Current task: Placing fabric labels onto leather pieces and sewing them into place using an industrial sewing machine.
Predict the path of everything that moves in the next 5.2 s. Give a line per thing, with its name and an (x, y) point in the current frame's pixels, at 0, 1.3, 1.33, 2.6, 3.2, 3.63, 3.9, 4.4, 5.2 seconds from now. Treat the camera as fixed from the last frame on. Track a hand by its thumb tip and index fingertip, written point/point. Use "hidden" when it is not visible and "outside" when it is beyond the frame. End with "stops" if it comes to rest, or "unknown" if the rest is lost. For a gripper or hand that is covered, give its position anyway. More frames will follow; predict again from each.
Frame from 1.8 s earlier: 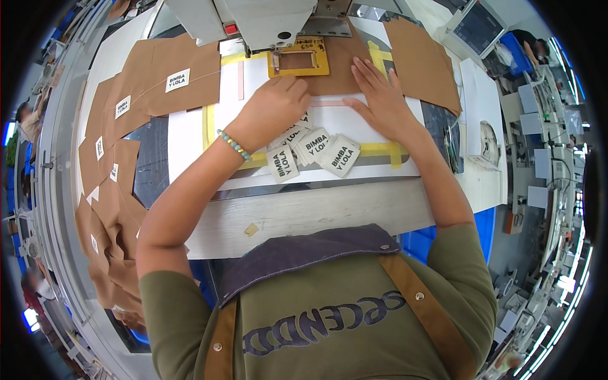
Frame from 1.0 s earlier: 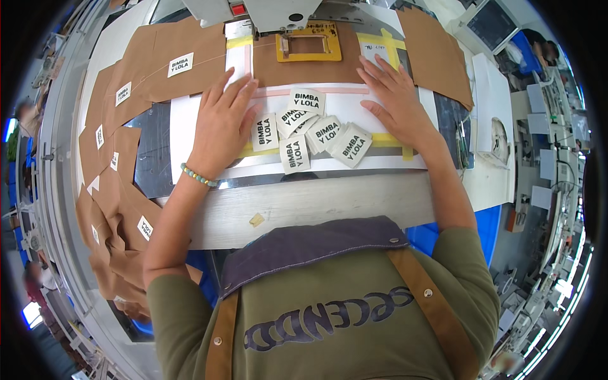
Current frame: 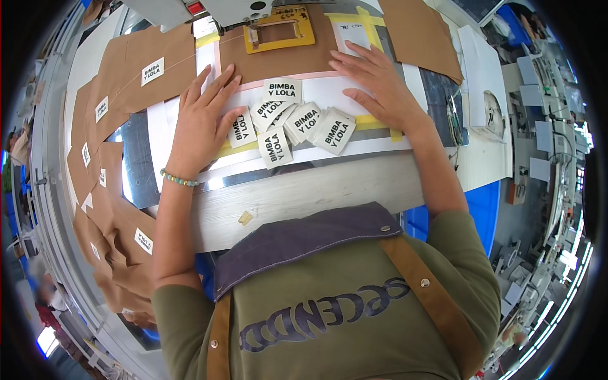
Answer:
white BIMBA Y LOLA label: (282, 90) (282, 90) (282, 90) (277, 38) (275, 36) (276, 37) (272, 37) (274, 38) (272, 30)
left hand: (239, 109)/(236, 77) (236, 111)/(233, 80) (235, 111)/(232, 80) (289, 147)/(296, 97) (269, 78)/(266, 45) (265, 71)/(262, 42) (252, 70)/(245, 41) (247, 74)/(241, 47) (243, 76)/(239, 48)

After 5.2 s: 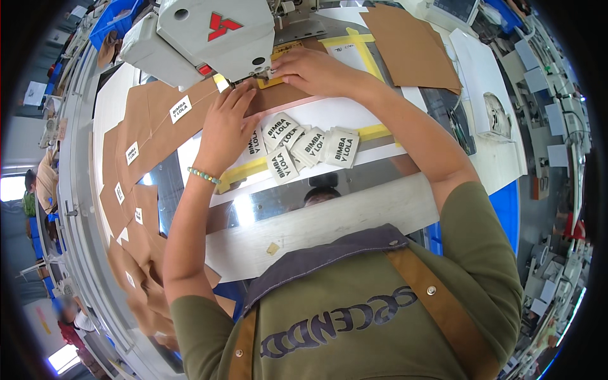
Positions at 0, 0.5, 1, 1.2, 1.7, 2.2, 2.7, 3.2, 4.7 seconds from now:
brown leather piece: (281, 84) (281, 84) (281, 84) (281, 84) (281, 84) (281, 84) (281, 84) (281, 84) (244, 108)
brown leather piece with label: (181, 106) (181, 106) (181, 106) (181, 106) (181, 106) (181, 106) (181, 106) (181, 106) (171, 114)
white BIMBA Y LOLA label: (276, 71) (280, 67) (261, 79) (261, 81) (260, 82) (262, 82) (261, 74) (256, 74) (236, 119)
left hand: (258, 115)/(251, 91) (263, 110)/(255, 84) (267, 109)/(264, 86) (266, 109)/(264, 88) (265, 110)/(263, 87) (267, 109)/(265, 89) (264, 101)/(263, 80) (233, 112)/(227, 85) (197, 151)/(203, 136)
right hand: (285, 79)/(274, 76) (359, 29)/(352, 24) (359, 27)/(352, 25) (358, 29)/(350, 26) (356, 30)/(348, 29) (353, 33)/(347, 30) (352, 37)/(346, 34) (309, 87)/(301, 75) (314, 135)/(305, 127)

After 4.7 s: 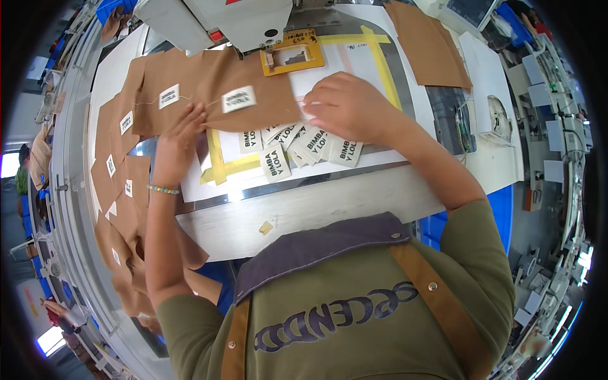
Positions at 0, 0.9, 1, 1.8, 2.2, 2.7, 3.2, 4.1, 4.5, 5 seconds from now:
brown leather piece: (249, 89) (199, 88) (200, 87) (191, 90) stops
brown leather piece: (426, 46) (425, 36) (426, 36) (355, 55) (336, 60) (335, 64) (339, 61) (287, 68) (292, 71) (292, 71)
brown leather piece with label: (171, 89) (145, 92) stops
white BIMBA Y LOLA label: (238, 99) (187, 92) stops
left hand: (195, 129)/(203, 114) (215, 126)/(226, 98) (218, 127)/(229, 99) (317, 97)/(331, 70) (311, 99)/(315, 94) (289, 100)/(293, 94) (295, 97)/(298, 91) (258, 115)/(259, 91) (253, 127)/(253, 101) (251, 126)/(250, 96)
right hand: (319, 123)/(312, 114) (437, 58)/(438, 62) (441, 56)/(442, 62) (331, 99)/(328, 87) (348, 70)/(340, 52) (355, 27)/(354, 14) (332, 30)/(326, 12) (348, 102)/(340, 73) (353, 109)/(347, 79) (354, 111)/(347, 75)

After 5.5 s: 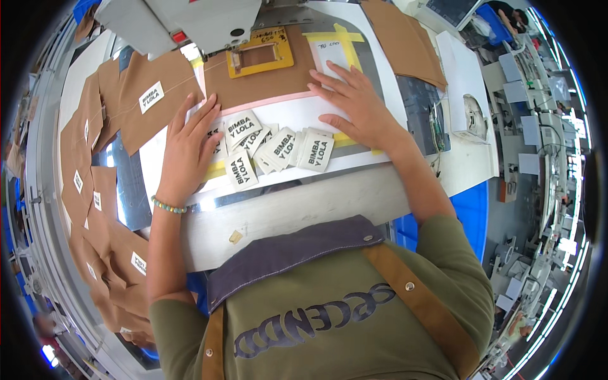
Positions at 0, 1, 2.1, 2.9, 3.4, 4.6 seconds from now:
white BIMBA Y LOLA label: (316, 150) hidden (293, 136) (268, 111) (260, 60) (249, 62)
left hand: (217, 135)/(216, 106) (267, 186)/(257, 119) (252, 149)/(259, 113) (264, 124)/(265, 113) (217, 98)/(218, 81) (225, 92)/(225, 73)
right hand: (322, 118)/(312, 85) (301, 191)/(284, 139) (305, 131)/(307, 120) (289, 118)/(284, 106) (268, 51)/(269, 49) (274, 69)/(250, 66)

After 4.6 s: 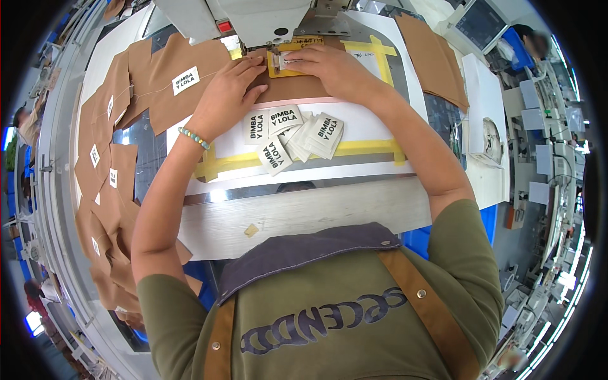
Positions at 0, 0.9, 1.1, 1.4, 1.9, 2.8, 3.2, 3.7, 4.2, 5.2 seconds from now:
brown leather piece: (188, 79) (188, 79) (188, 79) (188, 79) (188, 79) (188, 79) (188, 79) (188, 79) (188, 79) (169, 77)
brown leather piece: (296, 76) (296, 76) (296, 76) (296, 76) (296, 76) (296, 76) (296, 76) (296, 76) (296, 76) (257, 70)
white BIMBA Y LOLA label: (185, 81) (185, 81) (185, 81) (185, 81) (185, 81) (185, 81) (185, 81) (185, 81) (185, 81) (247, 79)
white BIMBA Y LOLA label: (289, 61) (289, 51) (286, 49) (291, 50) (291, 50) (288, 53) (285, 49) (286, 49) (286, 49) hidden
left hand: (261, 86)/(263, 67) outside/(426, 377) outside (274, 137)/(281, 113) (262, 79)/(259, 55) (281, 77)/(290, 58) (281, 72)/(290, 54) (263, 66)/(261, 42) (247, 85)/(250, 57) (201, 104)/(207, 94)
right hand: (310, 71)/(287, 65) (314, 60)/(288, 53) (308, 60)/(286, 52) (333, 56)/(314, 44) (378, 34)/(371, 26) (382, 35)/(374, 29) (383, 39)/(376, 34) (352, 66)/(343, 53) (336, 82)/(332, 64) (354, 97)/(351, 92)

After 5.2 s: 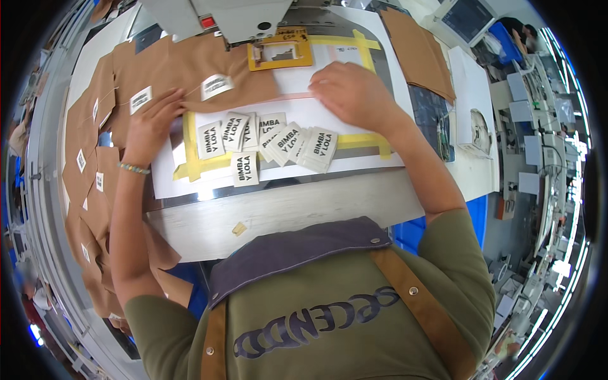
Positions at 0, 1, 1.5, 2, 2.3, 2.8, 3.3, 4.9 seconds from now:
brown leather piece: (143, 89) (119, 90) stops
brown leather piece: (226, 76) (162, 78) (168, 76) stops
brown leather piece: (418, 53) (418, 53) (418, 46) (414, 48) (357, 53) (350, 53) (347, 48) (274, 64)
white BIMBA Y LOLA label: (217, 85) (158, 87) (162, 83) stops
left hand: (175, 112)/(180, 102) (119, 118)/(123, 102) (150, 216)/(144, 210) outside (223, 379)/outside (295, 141)/(314, 111) (299, 116)/(301, 80) (234, 118)/(243, 93)
right hand: (321, 97)/(316, 92) (408, 73)/(415, 65) (401, 53)/(405, 52) (434, 45)/(427, 46) (344, 58)/(338, 50) (336, 100)/(336, 73) (319, 75)/(318, 56) (334, 110)/(333, 77)

